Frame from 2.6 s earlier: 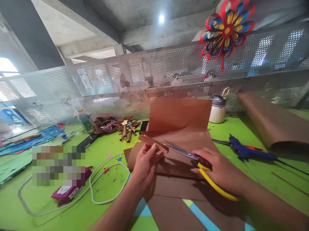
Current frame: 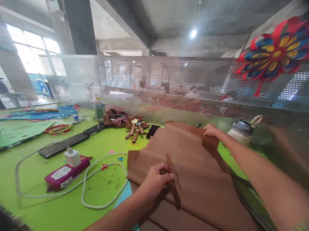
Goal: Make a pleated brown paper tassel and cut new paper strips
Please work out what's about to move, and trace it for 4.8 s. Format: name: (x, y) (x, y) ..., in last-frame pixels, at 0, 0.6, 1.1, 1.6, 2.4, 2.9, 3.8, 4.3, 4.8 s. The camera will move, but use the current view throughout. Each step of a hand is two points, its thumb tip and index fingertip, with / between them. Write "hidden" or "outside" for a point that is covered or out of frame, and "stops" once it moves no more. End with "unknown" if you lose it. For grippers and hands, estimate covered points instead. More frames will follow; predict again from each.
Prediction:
pleated brown paper strip: (172, 171) (165, 194) (185, 175) (181, 181) (178, 175) (184, 177) (192, 153) (178, 187) (173, 178)
large brown paper sheet: (186, 173) (197, 195) (201, 228) (194, 216) (187, 191) (190, 204) outside outside outside
left hand: (176, 176)/(171, 177) (167, 204)/(164, 186) (187, 179)/(181, 174) (186, 178)/(179, 177) (183, 178)/(177, 178) (188, 180)/(182, 180) (196, 162)/(192, 157) (183, 189)/(176, 186) (176, 184)/(170, 180)
right hand: (202, 131)/(203, 130) (218, 226)/outside outside outside/(191, 202) (194, 139)/(194, 136) (206, 141)/(208, 140) outside outside (197, 193)/(190, 180)

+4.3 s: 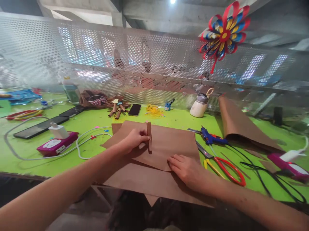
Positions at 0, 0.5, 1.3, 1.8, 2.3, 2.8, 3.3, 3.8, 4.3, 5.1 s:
pleated brown paper strip: (149, 137) (145, 133) (153, 118) (137, 119) (134, 119) (138, 112) (157, 131) (159, 126) (151, 119) (149, 117)
scissors with red and yellow handles: (212, 159) (212, 159) (212, 159) (212, 159) (212, 159) (212, 159) (212, 159) (209, 159) (231, 146) (179, 132)
large brown paper sheet: (159, 160) (157, 162) (157, 161) (158, 159) (159, 158) (157, 159) (158, 164) (154, 154) stops
left hand: (152, 138)/(148, 137) (147, 135)/(144, 135) (153, 121)/(149, 120) (139, 120)/(138, 120) (134, 115)/(135, 115) (140, 111)/(140, 111) (158, 130)/(157, 127) (160, 128)/(159, 127) (153, 120)/(153, 117) (151, 118)/(151, 112)
right hand: (175, 169)/(167, 168) (161, 139)/(158, 134) (158, 139)/(155, 133) (173, 138)/(173, 133) (174, 139)/(175, 134) (170, 144)/(169, 138) (166, 163)/(161, 158) (225, 176)/(210, 157) (224, 164)/(216, 145) (175, 143)/(175, 132)

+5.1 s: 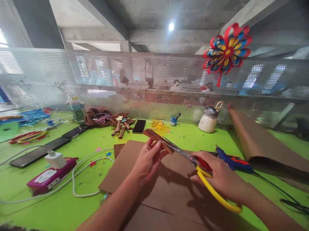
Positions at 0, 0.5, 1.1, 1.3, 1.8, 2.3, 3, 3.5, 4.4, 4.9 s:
pleated brown paper strip: (159, 141) (160, 142) (162, 143) (161, 143) (164, 146) (165, 147) (168, 150) (169, 151) (175, 157) (175, 157)
scissors with red and yellow handles: (198, 163) (199, 166) (200, 168) (199, 167) (198, 167) (196, 170) (195, 169) (195, 172) stops
left hand: (162, 143)/(161, 134) (163, 143)/(163, 136) (164, 144)/(164, 139) (164, 145)/(164, 139) (166, 147)/(164, 139) (168, 149)/(164, 138) (170, 152)/(166, 141) (171, 153)/(168, 140) (176, 160)/(173, 147) (177, 159)/(174, 147)
right hand: (193, 175)/(191, 158) (194, 177)/(193, 162) (196, 179)/(193, 166) (196, 178)/(193, 165) (195, 179)/(191, 164) (195, 180)/(190, 168) (193, 182)/(188, 166) (193, 182)/(187, 168) (191, 183)/(185, 168) (190, 182)/(186, 170)

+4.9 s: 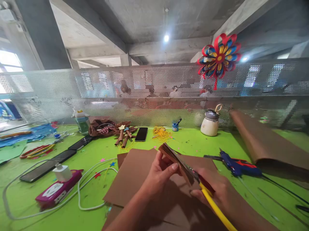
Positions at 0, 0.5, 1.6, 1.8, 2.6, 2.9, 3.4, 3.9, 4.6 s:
pleated brown paper strip: (177, 164) (177, 163) (170, 158) (170, 159) (174, 163) (175, 166) (175, 167) (176, 166) (179, 168)
scissors with red and yellow handles: (198, 179) (198, 179) (204, 165) (202, 171) (207, 172) stops
left hand: (178, 166)/(175, 154) (178, 166)/(175, 153) (172, 160)/(171, 150) (172, 159)/(172, 153) (176, 159)/(174, 162) (174, 158)/(172, 161) (172, 156)/(170, 159) (182, 168)/(182, 166) (183, 173)/(183, 183)
right hand: (194, 190)/(189, 177) (193, 189)/(190, 173) (206, 170)/(202, 161) (205, 172)/(202, 167) (176, 175)/(184, 184) (177, 181)/(184, 190) (177, 179)/(183, 187) (178, 181)/(183, 189) (185, 164)/(181, 153)

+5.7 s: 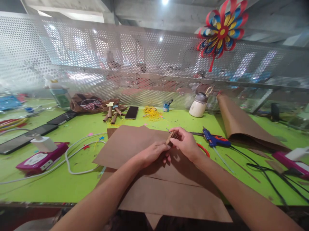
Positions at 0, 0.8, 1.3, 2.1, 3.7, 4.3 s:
pleated brown paper strip: (168, 141) (172, 141) (172, 141) (159, 133) (148, 132) (149, 128)
left hand: (170, 149)/(172, 154) (172, 144)/(172, 150) (173, 142)/(170, 147) (160, 136)/(160, 137) (149, 132)/(150, 132) (151, 129)/(153, 130)
right hand: (171, 140)/(170, 132) (177, 137)/(176, 130) (175, 131)/(175, 133) (222, 144)/(211, 139) unknown

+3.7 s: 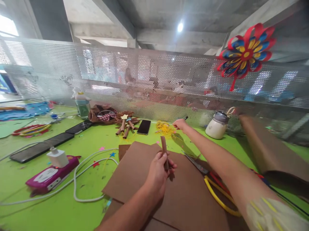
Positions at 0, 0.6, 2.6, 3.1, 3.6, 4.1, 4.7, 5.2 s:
pleated brown paper strip: (165, 153) (168, 150) (177, 151) (175, 149) (174, 150) (173, 156) (183, 155) (183, 155)
length of yellow string: hidden hidden outside outside outside (185, 222) stops
left hand: (167, 154)/(168, 155) (170, 152)/(173, 153) (179, 155)/(179, 158) (176, 154)/(179, 159) (177, 157)/(177, 155) (176, 155)/(179, 155) (184, 160)/(187, 163) (188, 160)/(191, 162)

